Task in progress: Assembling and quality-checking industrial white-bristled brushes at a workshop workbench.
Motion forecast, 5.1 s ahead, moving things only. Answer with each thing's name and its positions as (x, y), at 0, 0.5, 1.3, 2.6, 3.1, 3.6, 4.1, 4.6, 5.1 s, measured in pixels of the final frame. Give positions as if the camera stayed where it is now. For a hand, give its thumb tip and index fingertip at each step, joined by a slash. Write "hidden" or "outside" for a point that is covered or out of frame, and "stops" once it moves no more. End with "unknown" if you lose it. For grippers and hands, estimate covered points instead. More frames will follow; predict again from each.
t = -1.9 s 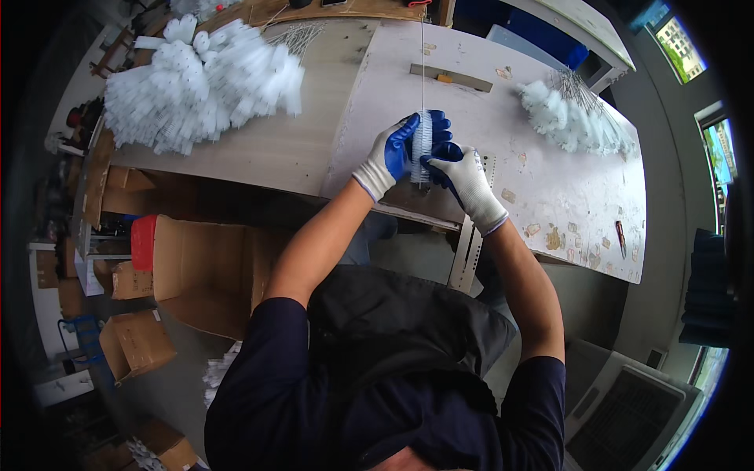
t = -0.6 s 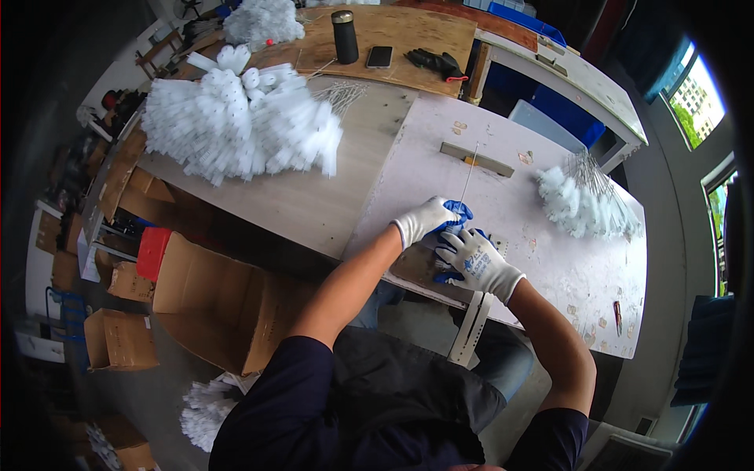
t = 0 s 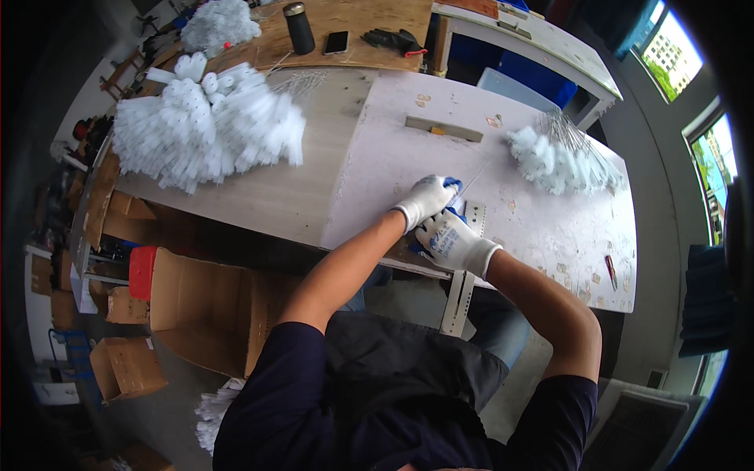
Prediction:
white-bristled wire brush: (454, 203) (444, 285) (401, 260) (442, 207) (411, 209) (413, 206) (430, 196) hidden hidden
white-bristled wire brush: hidden hidden hidden hidden hidden (258, 92) (334, 122) (376, 167) (429, 182)
left hand: (457, 186)/(452, 186) (436, 279)/(444, 286) (387, 264)/(383, 279) (453, 188)/(462, 190) (359, 135)/(352, 124) (284, 89)/(273, 90) (337, 134)/(337, 132) (374, 187)/(368, 162) (426, 186)/(438, 184)
right hand: (425, 247)/(426, 239) (425, 251)/(431, 251) (417, 270)/(433, 250) (422, 261)/(432, 251) (418, 246)/(429, 238) (416, 247)/(428, 236) (428, 235)/(442, 227) (566, 179)/(581, 180) (427, 227)/(433, 221)

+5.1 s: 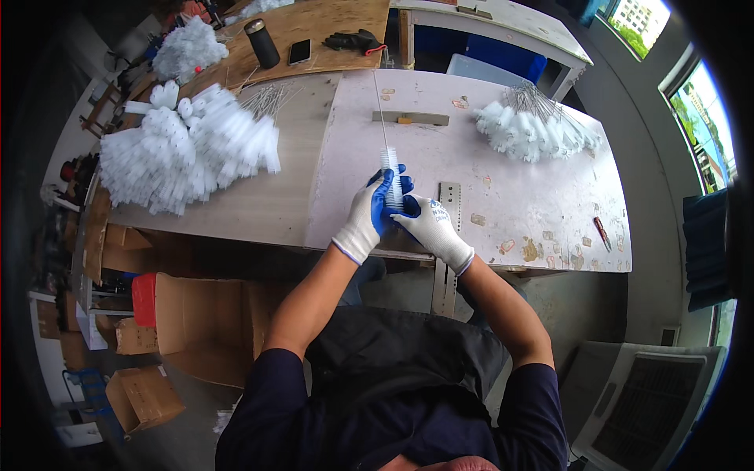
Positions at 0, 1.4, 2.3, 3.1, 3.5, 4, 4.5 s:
white-bristled wire brush: (390, 168) (397, 188) (443, 206) (383, 264) (373, 249) (356, 234) (370, 209)
left hand: (388, 173)/(401, 170) (395, 168)/(405, 167) (404, 172)/(412, 164) (377, 264)/(384, 276) (356, 263)/(359, 273) (325, 241)/(333, 231) (363, 172)/(370, 165)
right hand: (395, 212)/(402, 206) (419, 212)/(422, 202) (402, 234)/(409, 232) (386, 231)/(403, 238) (402, 253)/(400, 232) (388, 241)/(398, 231) (389, 247)/(400, 241)

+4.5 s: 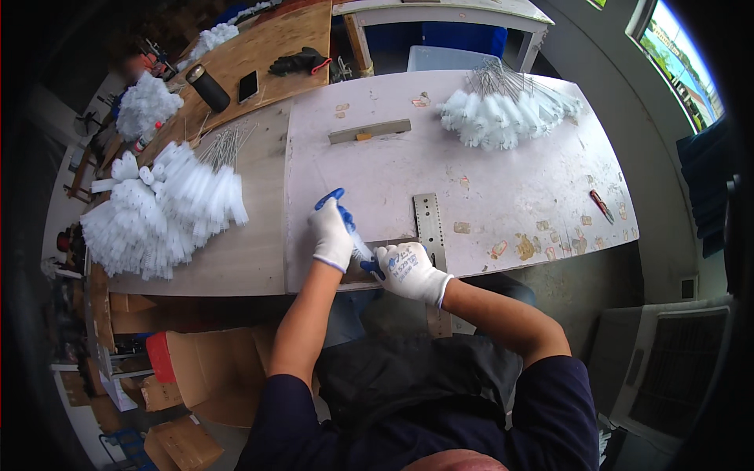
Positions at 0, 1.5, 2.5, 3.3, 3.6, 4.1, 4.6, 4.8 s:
white-bristled wire brush: (351, 238) (470, 122) hidden hidden hidden hidden hidden hidden
white-bristled wire brush: hidden (299, 218) (373, 207) (374, 207) (370, 211) (375, 205) (407, 208) (432, 232)
left hand: (338, 201)/(343, 191) (305, 219)/(298, 206) (366, 184)/(378, 177) (375, 190)/(385, 183) (371, 188)/(385, 181) (379, 190)/(388, 184) (401, 193)/(406, 192) (366, 198)/(373, 194)
right hand: (377, 275)/(389, 265) (463, 161)/(467, 169) (379, 226)/(388, 223) (384, 238)/(396, 230) (400, 261)/(386, 230) (394, 253)/(376, 233) (383, 260)/(384, 251) (391, 260)/(394, 257)

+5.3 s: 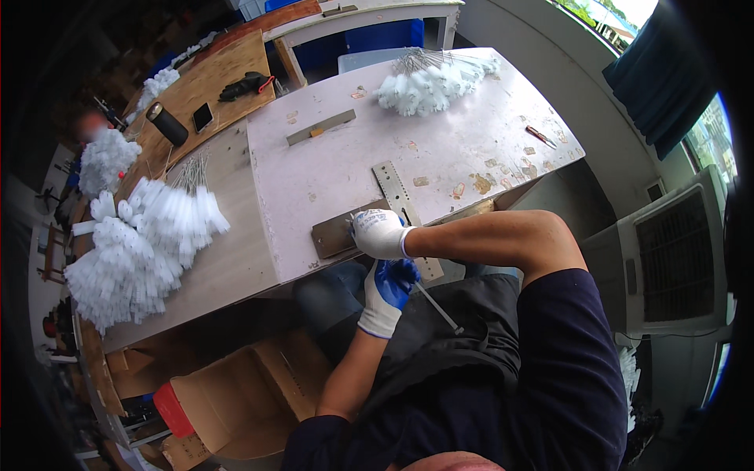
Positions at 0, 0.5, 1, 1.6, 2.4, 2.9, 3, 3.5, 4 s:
white-bristled wire brush: (398, 259) (346, 260) (318, 253) (336, 206) (346, 199) (333, 209) (331, 211) (340, 193) hidden
white-bristled wire brush: hidden hidden hidden hidden hidden hidden hidden (204, 208) (285, 230)
left hand: (383, 252)/(398, 249) (337, 280)/(343, 289) (303, 273)/(308, 263) (337, 183)/(345, 184) (341, 177)/(350, 178) (270, 181)/(264, 186) (231, 184)/(221, 184) (201, 197)/(195, 198) (284, 219)/(284, 214)
right hand: (355, 238)/(364, 235) (366, 249)/(364, 230) (349, 245)/(357, 234) (352, 249)/(357, 238) (363, 240)/(362, 224) (353, 236)/(361, 223) (357, 235)/(361, 220) (355, 224)/(358, 211) (426, 106)/(428, 109)

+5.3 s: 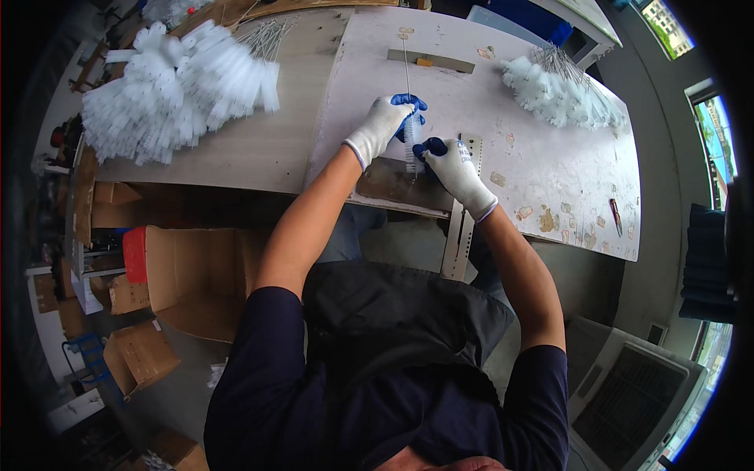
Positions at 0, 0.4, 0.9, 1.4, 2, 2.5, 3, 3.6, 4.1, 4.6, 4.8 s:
white-bristled wire brush: (411, 130) (413, 136) (415, 126) (433, 132) (445, 212) (388, 211) (369, 196) (377, 159) (416, 145) (394, 145) (399, 141)
left hand: (415, 106)/(426, 110) (417, 112)/(427, 113) (419, 111)/(430, 112) (439, 122)/(444, 122) (417, 219)/(430, 225) (381, 218)/(383, 232) (342, 220)/(344, 203) (359, 117)/(364, 110) (423, 106)/(429, 107) (268, 69)/(262, 65) (268, 69)/(264, 68)
right hand: (424, 154)/(427, 154) (423, 161)/(432, 163) (423, 185)/(407, 157) (417, 182)/(417, 176) (419, 192)/(424, 191) (403, 195)/(420, 189) (407, 202)/(415, 188) (402, 195)/(416, 191) (402, 186)/(419, 182) (406, 187)/(418, 173) (409, 187)/(421, 170)

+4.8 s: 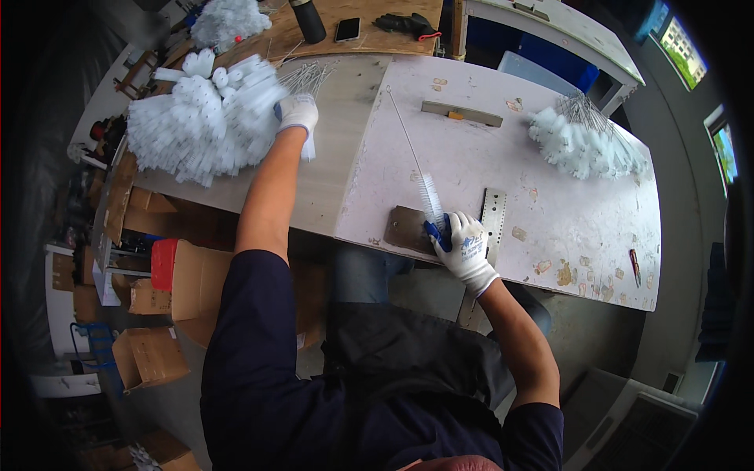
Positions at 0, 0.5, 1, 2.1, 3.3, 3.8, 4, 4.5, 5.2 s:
white-bristled wire brush: (429, 193) (470, 177) hidden hidden hidden hidden hidden hidden hidden
white-bristled wire brush: (303, 124) (368, 183) (384, 200) (444, 182) (485, 236) (446, 283) (413, 257) (391, 239) (426, 203)
left hand: (311, 109)/(307, 108) (375, 156)/(383, 151) (390, 177)/(395, 167) (448, 160)/(457, 154) (433, 180)/(437, 181) (440, 268)/(445, 280) (408, 256)/(404, 267) (365, 265)/(367, 250) (438, 171)/(448, 168)
right hand: (435, 237)/(447, 222) (468, 215)/(471, 210) (586, 176)/(579, 179) (441, 205)/(450, 205) (445, 242)/(448, 239) (438, 235)/(442, 237) (427, 244)/(443, 239) (428, 249)/(439, 236) (414, 249)/(426, 243)

